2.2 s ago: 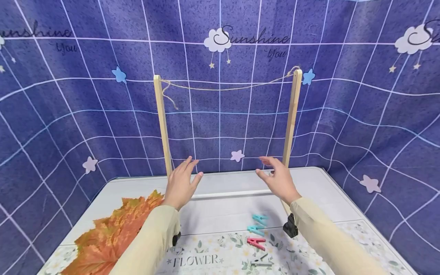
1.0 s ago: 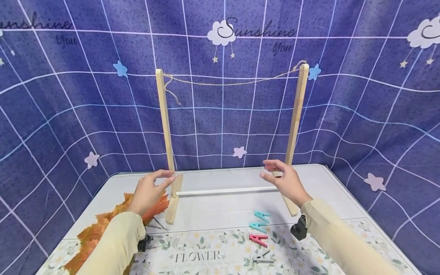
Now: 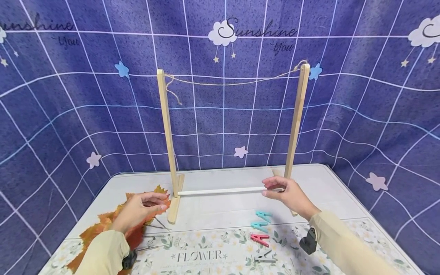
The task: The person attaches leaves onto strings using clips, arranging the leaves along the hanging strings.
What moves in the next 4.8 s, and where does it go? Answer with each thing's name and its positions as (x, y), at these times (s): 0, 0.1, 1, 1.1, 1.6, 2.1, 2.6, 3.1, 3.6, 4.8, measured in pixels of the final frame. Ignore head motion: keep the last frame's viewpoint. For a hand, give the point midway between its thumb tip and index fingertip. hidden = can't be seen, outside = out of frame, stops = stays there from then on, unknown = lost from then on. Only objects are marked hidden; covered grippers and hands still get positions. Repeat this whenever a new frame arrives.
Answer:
gray clothespin: (264, 257) (264, 257) (264, 257) (264, 257) (264, 257) (264, 257) (264, 257) (264, 257) (264, 255) (260, 235)
orange maple leaf: (81, 256) (81, 256) (81, 256) (81, 256) (81, 256) (81, 256) (81, 256) (81, 256) (101, 245) (100, 245)
left hand: (163, 202) (162, 204) (159, 227) (159, 229) (160, 238) (159, 245) (157, 248) (157, 249) (157, 246) (156, 231)
right hand: (258, 188) (258, 191) (261, 215) (261, 218) (263, 233) (264, 243) (263, 249) (261, 254) (259, 256) (257, 232)

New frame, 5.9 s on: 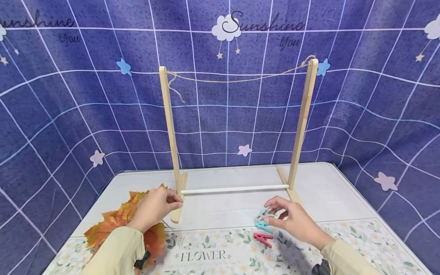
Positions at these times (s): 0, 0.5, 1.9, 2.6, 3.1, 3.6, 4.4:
gray clothespin: (263, 215) (263, 208) (256, 167) (247, 150) (239, 136) (234, 116) (221, 86)
orange maple leaf: (151, 241) (170, 231) (190, 208) (190, 198) (193, 189) (193, 173) (198, 150)
left hand: (177, 205) (189, 189) (196, 167) (196, 157) (195, 145) (193, 128) (193, 104)
right hand: (260, 212) (259, 205) (254, 164) (245, 148) (237, 135) (231, 113) (220, 82)

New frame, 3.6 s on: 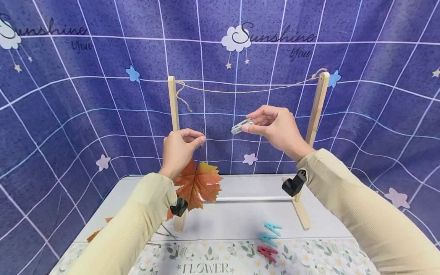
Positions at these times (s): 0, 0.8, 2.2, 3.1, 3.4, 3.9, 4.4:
gray clothespin: (242, 127) (230, 96) (210, 87) (212, 89) (211, 86) stops
orange maple leaf: (199, 183) (204, 160) (210, 138) stops
left hand: (200, 137) (200, 113) (201, 97) stops
right hand: (240, 124) (229, 92) (209, 83) (209, 83) (207, 79) (204, 78) (203, 77)

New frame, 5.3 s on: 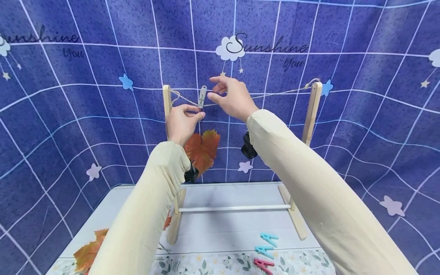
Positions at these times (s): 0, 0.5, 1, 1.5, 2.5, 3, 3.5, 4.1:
left hand: (197, 111) (192, 113) (178, 124) (170, 137) (147, 181) (143, 202) (142, 222) (146, 242)
right hand: (205, 87) (213, 94) (224, 102) (231, 121) (262, 166) (272, 191) (277, 210) (274, 227)

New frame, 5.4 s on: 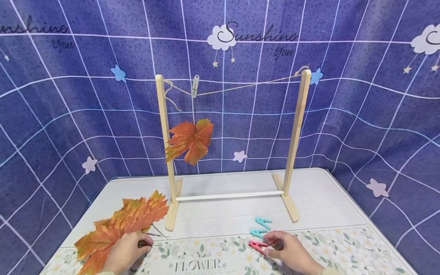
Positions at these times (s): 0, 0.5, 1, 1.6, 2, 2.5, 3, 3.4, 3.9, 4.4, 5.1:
red clothespin: (258, 246) (258, 246) (259, 244) (261, 238) (259, 233) (259, 233) (258, 233) (258, 231) (258, 228) (259, 218) (259, 210)
orange maple leaf: (98, 244) (98, 244) (98, 244) (99, 247) (96, 243) (101, 246) (102, 245) (101, 245) (121, 245) (126, 240) (131, 235)
left hand: (148, 248) (147, 249) (148, 245) (153, 239) (153, 239) (151, 242) (153, 243) (154, 236) (150, 224) (151, 213) (156, 203)
right hand: (259, 246) (256, 250) (257, 248) (258, 243) (257, 238) (257, 239) (256, 238) (256, 236) (256, 232) (256, 218) (257, 211)

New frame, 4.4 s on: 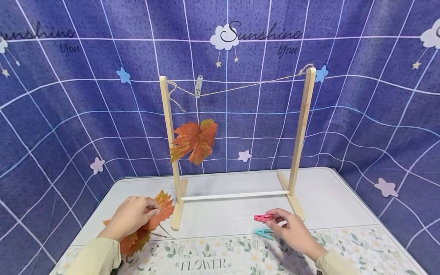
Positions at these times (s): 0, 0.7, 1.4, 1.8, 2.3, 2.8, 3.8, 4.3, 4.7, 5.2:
red clothespin: (264, 218) (264, 210) (267, 199) (269, 191) (266, 175) (261, 165) (247, 139) (245, 129) (242, 119) (242, 107)
orange maple leaf: (133, 239) (138, 234) (154, 231) (162, 223) (178, 215) (189, 207) (201, 186) (209, 179) (216, 173) (217, 167)
left hand: (156, 212) (162, 203) (173, 193) (178, 184) (185, 172) (193, 164) (209, 143) (212, 136) (216, 131) (217, 124)
right hand: (261, 218) (262, 211) (266, 200) (267, 189) (263, 174) (258, 163) (245, 138) (241, 125) (240, 115) (239, 104)

